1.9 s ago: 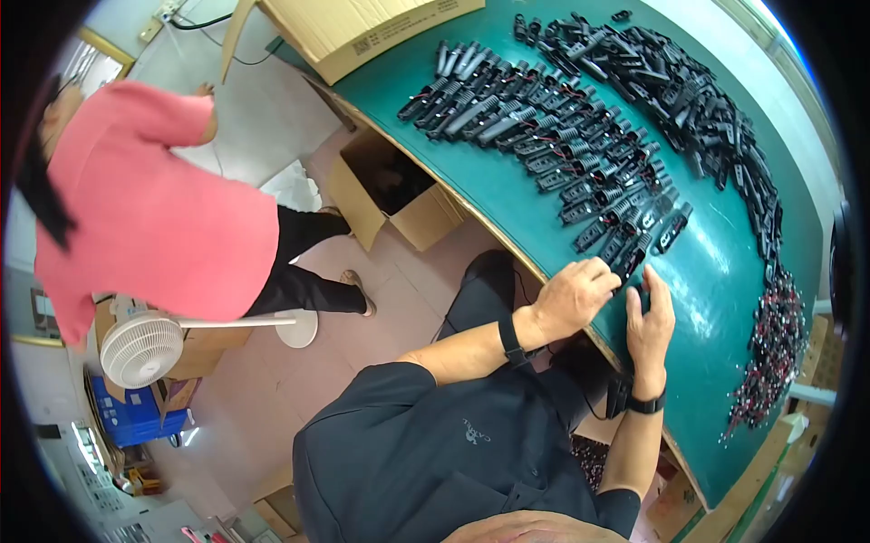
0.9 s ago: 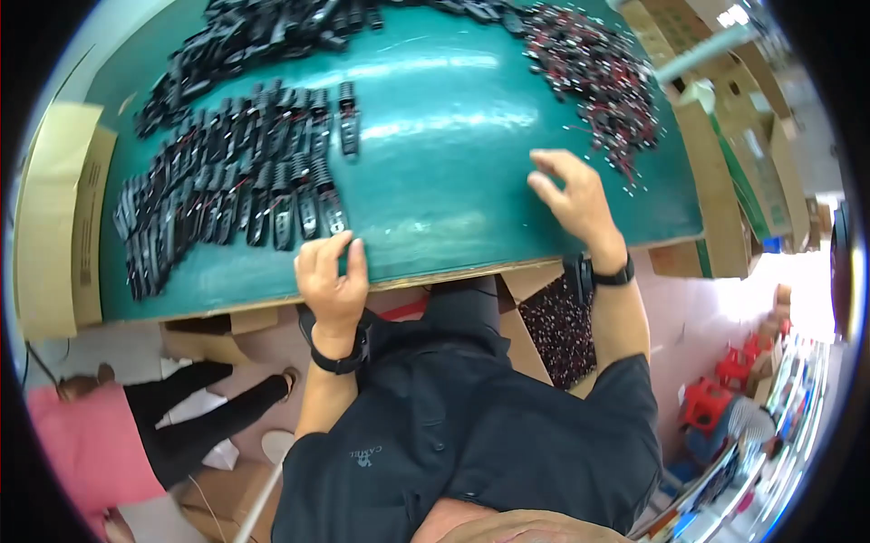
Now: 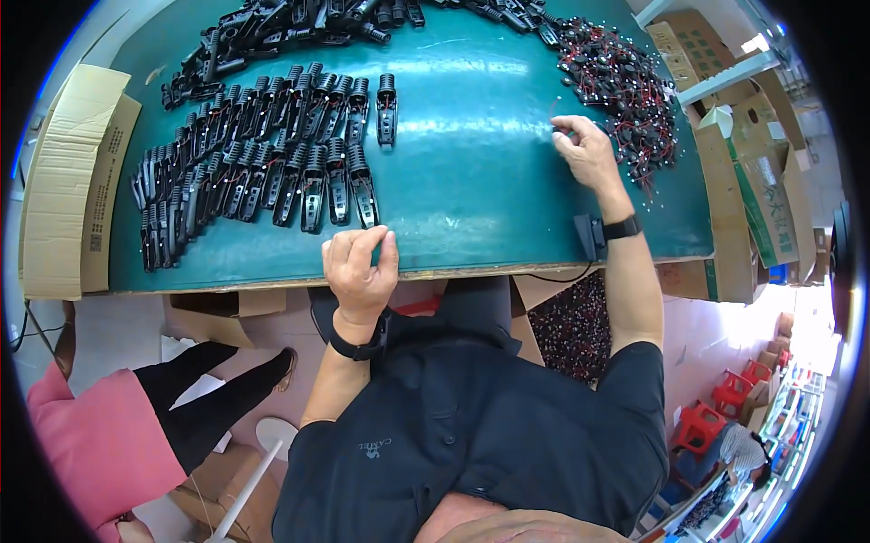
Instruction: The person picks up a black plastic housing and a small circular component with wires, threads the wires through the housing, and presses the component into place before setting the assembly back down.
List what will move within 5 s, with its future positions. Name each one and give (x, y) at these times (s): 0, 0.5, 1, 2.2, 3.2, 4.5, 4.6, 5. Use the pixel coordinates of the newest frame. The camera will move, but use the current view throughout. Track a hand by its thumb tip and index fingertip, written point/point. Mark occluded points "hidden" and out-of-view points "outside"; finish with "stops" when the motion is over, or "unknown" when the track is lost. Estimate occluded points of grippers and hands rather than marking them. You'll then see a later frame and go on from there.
black plastic housing with ribbed neck: hidden hidden hidden (516, 112) (396, 225) (408, 229) (411, 229) (400, 220)
small round black component with red wires: (561, 130) (457, 224) (428, 217) (439, 215) (477, 209) (511, 173) (513, 177) (497, 165)
left hand: (387, 235)/(384, 230) (453, 250)/(445, 224) (435, 239)/(432, 223) (444, 236)/(435, 227) (402, 242)/(377, 215) (424, 246)/(399, 217) (424, 247)/(402, 218) (409, 239)/(385, 210)
right hand: (557, 134)/(556, 119) (453, 230)/(450, 215) (462, 106)/(462, 102) (559, 111)/(552, 100) (472, 212)/(467, 191) (511, 177)/(504, 161) (514, 180)/(511, 164) (498, 178)/(498, 158)

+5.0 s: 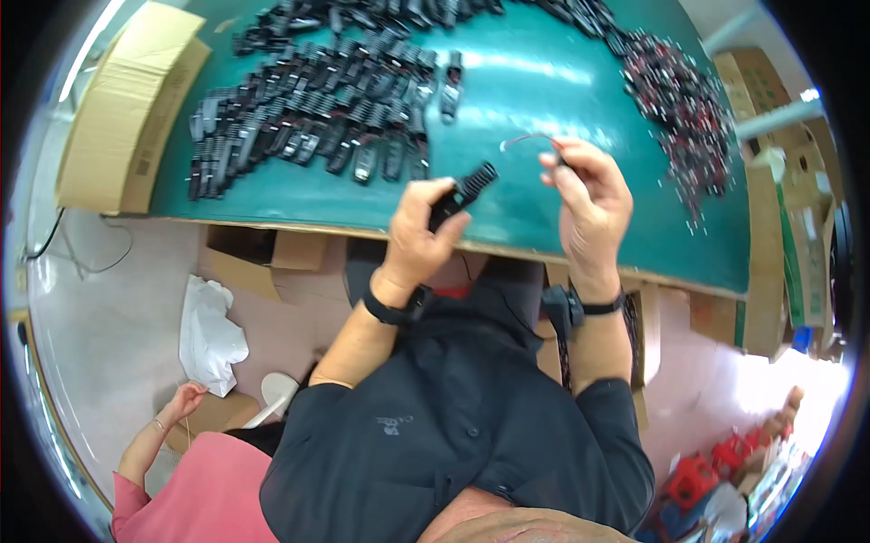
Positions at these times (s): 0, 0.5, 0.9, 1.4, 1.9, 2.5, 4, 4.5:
black plastic housing with ribbed neck: (461, 195) (478, 208) (453, 198) (454, 215) (439, 227) (440, 233) (488, 223) (490, 229)
small round black component with red wires: (561, 159) (565, 187) (573, 182) (550, 244) (507, 259) (483, 252) (532, 214) (533, 220)
left hand: (465, 216)/(449, 183) (484, 228)/(467, 194) (464, 220)/(445, 187) (468, 232)/(444, 201) (468, 232)/(438, 207) (467, 233)/(441, 211) (481, 243)/(481, 203) (477, 250)/(483, 210)
right hand: (561, 171)/(564, 152) (574, 191)/(567, 177) (564, 186)/(571, 161) (538, 240)/(550, 223) (506, 269)/(513, 263) (493, 274)/(492, 263) (533, 222)/(528, 202) (529, 231)/(526, 206)

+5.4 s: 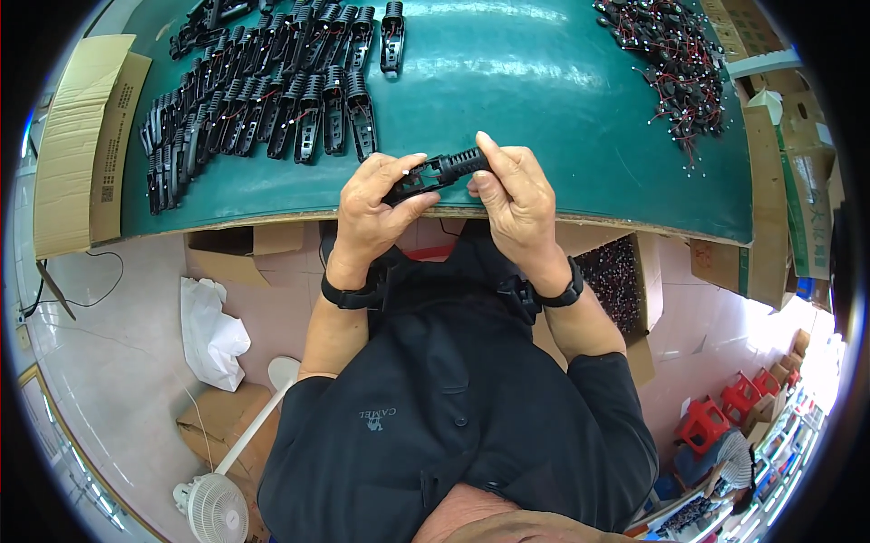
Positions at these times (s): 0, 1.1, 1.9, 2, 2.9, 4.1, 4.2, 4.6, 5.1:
black plastic housing with ribbed neck: (435, 174) (432, 170) (440, 121) (435, 122) hidden (423, 180) (430, 175) (478, 109) (405, 101)
left hand: (435, 198)/(425, 156) (432, 196)/(423, 155) (434, 134)/(439, 100) (429, 137)/(431, 102) unknown
right hand: (474, 176)/(475, 139) (464, 183)/(475, 139) (482, 181)/(484, 157) (481, 180)/(484, 157) (496, 173)/(492, 159) (462, 191)/(466, 149) (468, 187)/(472, 147) (509, 98)/(498, 78) (368, 74)/(331, 26)

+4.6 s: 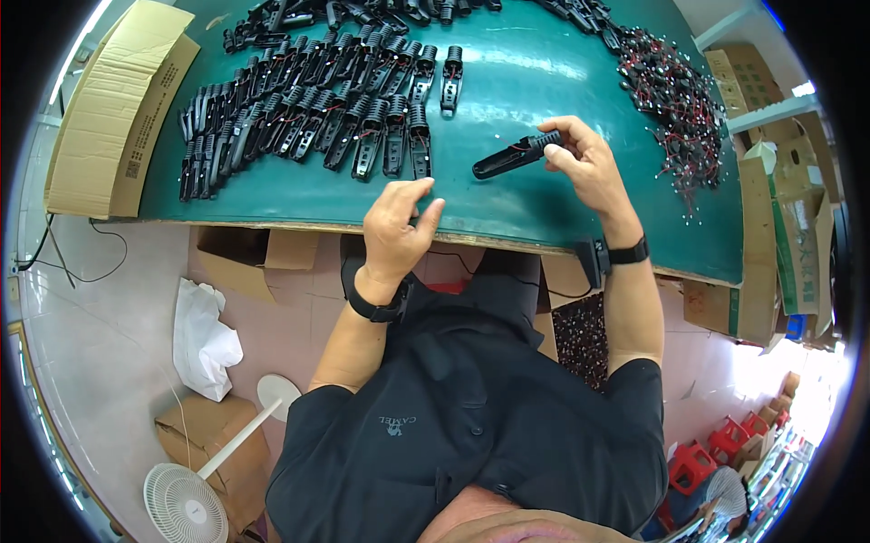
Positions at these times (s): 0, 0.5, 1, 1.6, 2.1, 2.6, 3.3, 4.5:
black plastic housing with ribbed neck: (517, 155) (459, 139) stops
left hand: (440, 205)/(428, 180) (453, 212)/(446, 193) (461, 214)/(463, 192) (451, 212)/(457, 193) (460, 221)/(456, 204) (447, 210)/(448, 188) (444, 213)/(443, 199) (456, 218)/(452, 209)
right hand: (545, 148)/(537, 129) (435, 108)/(411, 58) (283, 114)/(215, 59) (454, 181)/(443, 150) unknown

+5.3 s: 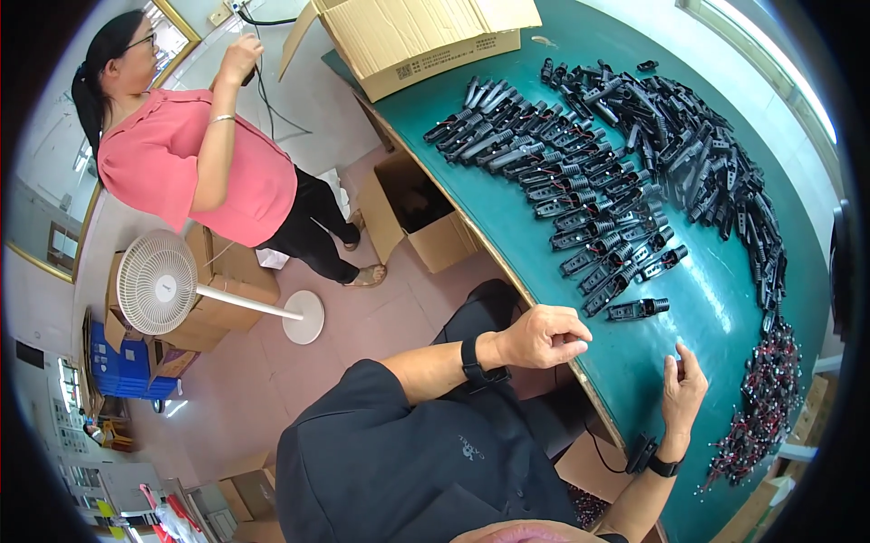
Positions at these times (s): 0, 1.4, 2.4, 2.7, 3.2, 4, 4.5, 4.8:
left hand: (582, 348)/(586, 341) outside (540, 172)/(543, 132) (538, 273)/(543, 248) (520, 275)/(523, 254) (469, 59)/(453, 19) (491, 4)/outside (486, 30)/outside
right hand: (671, 360)/(679, 346) (656, 371)/(665, 358) stops

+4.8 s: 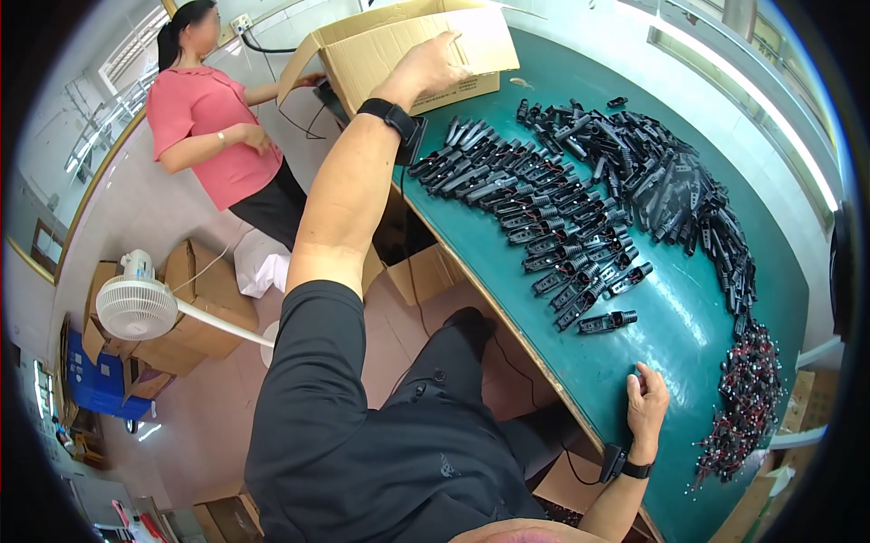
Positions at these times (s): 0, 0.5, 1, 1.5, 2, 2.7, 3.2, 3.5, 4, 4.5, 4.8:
black plastic housing with ribbed neck: hidden hidden hidden hidden hidden (663, 230) (618, 365) (573, 391) (555, 364) (560, 371) (561, 369)
left hand: (466, 73)/(454, 32) (515, 15)/outside (545, 350)/(555, 344) (553, 359)/(559, 357) (557, 364)/(569, 352) (550, 377)/(559, 363) (553, 369)/(570, 342) (564, 382)/(592, 368) (562, 382)/(571, 359) stops
right hand: (632, 380)/(638, 368) (632, 388)/(638, 378) (640, 386)/(650, 375) (706, 349)/(716, 340) (612, 318)/(620, 293) (666, 239)/(664, 229) (606, 385)/(625, 370) (572, 402)/(602, 382) (703, 476)/(708, 476) (695, 471)/(698, 472) (706, 469)/(709, 464)

